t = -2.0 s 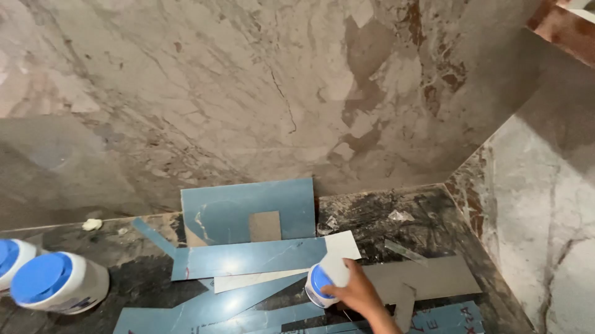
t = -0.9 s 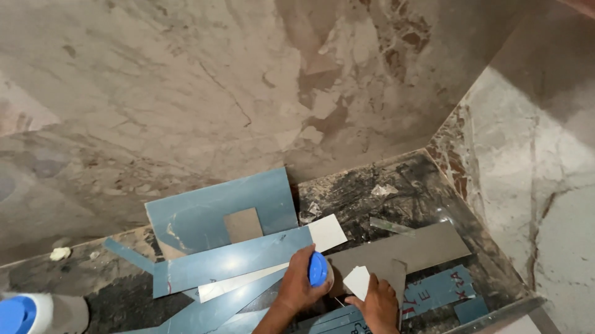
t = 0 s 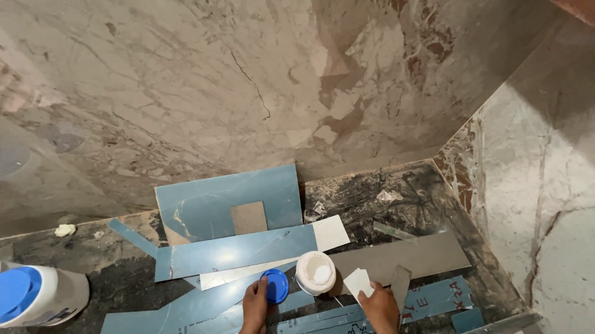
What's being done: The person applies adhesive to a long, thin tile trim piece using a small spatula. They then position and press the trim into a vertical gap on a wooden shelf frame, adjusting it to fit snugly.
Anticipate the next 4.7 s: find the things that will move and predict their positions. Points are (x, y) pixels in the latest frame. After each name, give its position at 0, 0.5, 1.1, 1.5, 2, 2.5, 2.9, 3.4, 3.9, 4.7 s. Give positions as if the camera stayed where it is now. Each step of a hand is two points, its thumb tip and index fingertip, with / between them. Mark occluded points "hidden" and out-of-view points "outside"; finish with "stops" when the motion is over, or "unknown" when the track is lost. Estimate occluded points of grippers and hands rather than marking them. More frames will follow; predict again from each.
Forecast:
small white rectangular laminate piece: (358, 283) (362, 286) (357, 310) (382, 289) (363, 292) (362, 295) (361, 298) stops
small flat spatula strip: hidden (395, 286) (397, 300) (436, 296) (409, 298) (325, 268) (316, 266) (346, 268) outside outside
long thin gray trim strip: (400, 292) (400, 292) (400, 292) (400, 292) (400, 292) (400, 292) (400, 292) (400, 292) (400, 292) (416, 311)
left hand: (262, 274)/(265, 282) (270, 294)/(253, 287) outside/(356, 305) (373, 310)/(379, 295) (357, 331)/(361, 305) (289, 329)/(282, 311) (281, 325)/(274, 310) (278, 324)/(272, 308) outside/(355, 327) (378, 321)/(384, 318)
right hand: (361, 291)/(373, 282) (398, 281)/(393, 279) (404, 299)/(393, 299) (441, 304)/(440, 306) (411, 309)/(404, 292) (326, 271)/(328, 267) (318, 269)/(319, 263) (349, 267)/(351, 268) outside outside

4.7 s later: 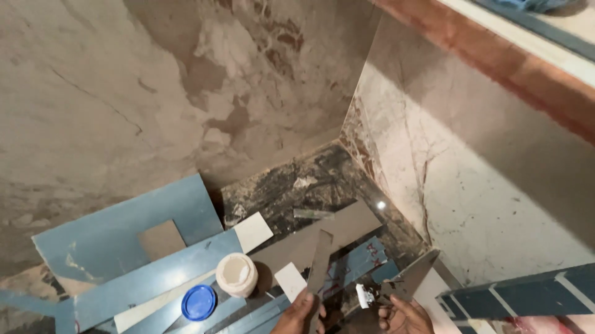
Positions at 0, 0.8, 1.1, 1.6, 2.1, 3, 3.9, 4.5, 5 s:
small flat spatula strip: (383, 298) (414, 285) (397, 288) (367, 284) (384, 304) (405, 276) (343, 286) (243, 269) (240, 270)
long thin gray trim strip: (317, 278) (347, 282) (347, 288) (343, 294) (347, 294) (348, 293) (313, 306) outside outside
left hand: (309, 297)/(316, 293) (324, 281)/(342, 282) (322, 280)/(338, 283) (325, 291)/(343, 289) (326, 284)/(337, 285) (323, 290)/(329, 290) (307, 298)/(323, 294) outside/(192, 330) outside/(182, 325)
right hand: (396, 296)/(386, 290) (419, 293)/(419, 285) (404, 293)/(401, 280) (366, 318)/(372, 285) (378, 300)/(373, 284) (399, 284)/(397, 274) (345, 297)/(347, 281) (242, 274)/(245, 266) (244, 275)/(247, 264)

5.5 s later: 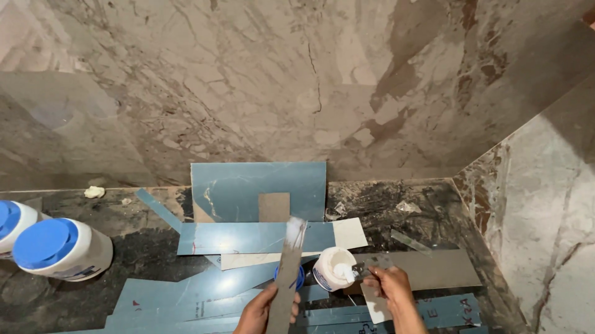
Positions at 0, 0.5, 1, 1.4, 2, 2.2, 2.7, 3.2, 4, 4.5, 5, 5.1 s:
small flat spatula strip: (365, 270) (358, 271) (342, 270) (355, 258) (330, 293) (342, 303) (335, 300) (326, 311) (337, 304) (361, 295) (350, 288) (336, 293)
long thin gray trim strip: (286, 280) (315, 281) (320, 280) (318, 275) (313, 278) (311, 281) (324, 282) (328, 283) (318, 280) (322, 275) stops
left hand: (271, 285)/(292, 284) (298, 281)/(319, 289) (301, 284)/(320, 292) (296, 280)/(317, 286) (294, 282)/(315, 290) (292, 291)/(312, 294) (301, 304)/(317, 308) (300, 306)/(320, 310) (294, 316)/(307, 317) (302, 321)/(297, 300) (309, 323)/(302, 300) (311, 323)/(303, 299)
right hand: (374, 267)/(371, 273) (356, 278)/(356, 262) (345, 282)/(340, 264) (361, 270)/(354, 249) (344, 308)/(334, 296) (355, 305)/(346, 289) (340, 318)/(337, 298) (338, 318)/(328, 298) (347, 315)/(343, 300) (361, 298)/(358, 281) (344, 298)/(340, 279) (337, 305)/(333, 281)

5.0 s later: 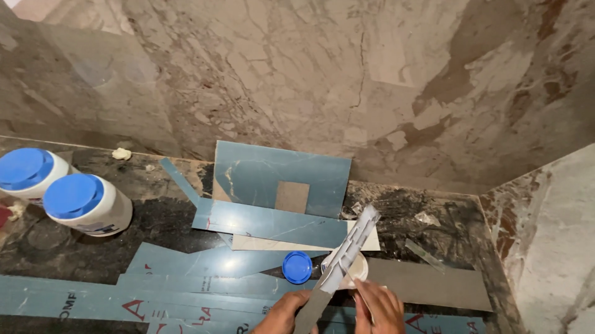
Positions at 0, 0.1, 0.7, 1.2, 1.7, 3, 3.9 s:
small flat spatula strip: (362, 297) (346, 299) (333, 313) (317, 306) (348, 309) (319, 305) (380, 286)
long thin gray trim strip: (336, 274) (335, 274) (327, 268) (329, 264) (325, 266) (335, 256) (346, 239)
left hand: (313, 322)/(310, 298) (316, 323)/(312, 298) (300, 282)/(315, 287) (297, 283)/(311, 289) (297, 282)/(315, 289) (295, 268)/(326, 285) (336, 283)/(352, 274)
right hand: (353, 305)/(354, 285) (345, 310)/(346, 286) (351, 324)/(344, 307) (319, 322)/(320, 300) (358, 316)/(351, 294) (324, 321)/(325, 297) (378, 293)/(365, 292)

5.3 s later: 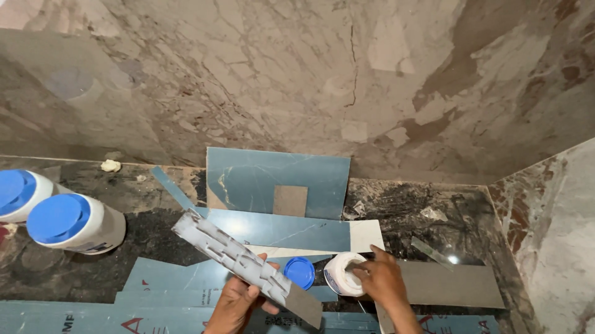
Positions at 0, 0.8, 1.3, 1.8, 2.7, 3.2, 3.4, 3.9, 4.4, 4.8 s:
small flat spatula strip: (358, 268) (399, 289) (333, 308) (338, 311) (335, 319) (333, 317) (345, 304) (340, 314) (338, 316) (342, 319)
long thin gray trim strip: (248, 267) (266, 257) (269, 258) (269, 259) (283, 267) (290, 269) (295, 265) (290, 262) (284, 263) (277, 265)
left hand: (256, 283)/(262, 258) (266, 267)/(276, 242) (269, 268)/(286, 247) (267, 269)/(285, 249) (270, 264)/(296, 257) (274, 263)/(302, 259) (283, 267)/(308, 260) (280, 265)/(303, 255) (274, 263)/(296, 251) (261, 258)/(285, 246)
right hand: (357, 273)/(360, 267) (398, 296)/(390, 294) (349, 317)/(347, 306) (354, 317)/(354, 309) (364, 324)/(355, 313) (358, 313)/(353, 298) (363, 309)/(358, 293) (362, 314)/(353, 297) (359, 316)/(354, 302) (366, 321)/(365, 310)

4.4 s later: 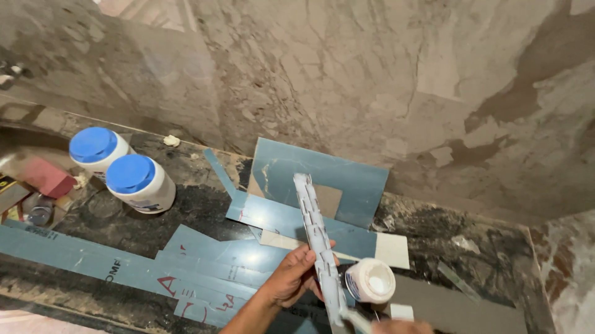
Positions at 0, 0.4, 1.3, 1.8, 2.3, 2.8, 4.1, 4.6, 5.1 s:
small flat spatula strip: (358, 321) (362, 325) (380, 275) (413, 286) (407, 321) (355, 312) (372, 310) (365, 314) (370, 305)
long thin gray trim strip: (321, 251) (314, 252) (295, 253) (302, 252) (308, 248) (316, 251) (314, 244) (305, 230) (305, 229)
left hand: (312, 249)/(332, 243) (301, 241)/(323, 237) (280, 243)/(300, 235) (289, 241)/(308, 234) (293, 235)/(314, 227) (301, 234)/(326, 230) (300, 231)/(320, 226) (301, 233)/(310, 216) (301, 234)/(306, 214)
right hand: (380, 326)/(376, 311) (386, 332)/(387, 322) (380, 280)/(379, 272) (419, 284)/(414, 291) (431, 329)/(421, 318) (377, 316)/(369, 304) (404, 331)/(392, 314) (384, 327)/(375, 313) (383, 317)/(376, 296)

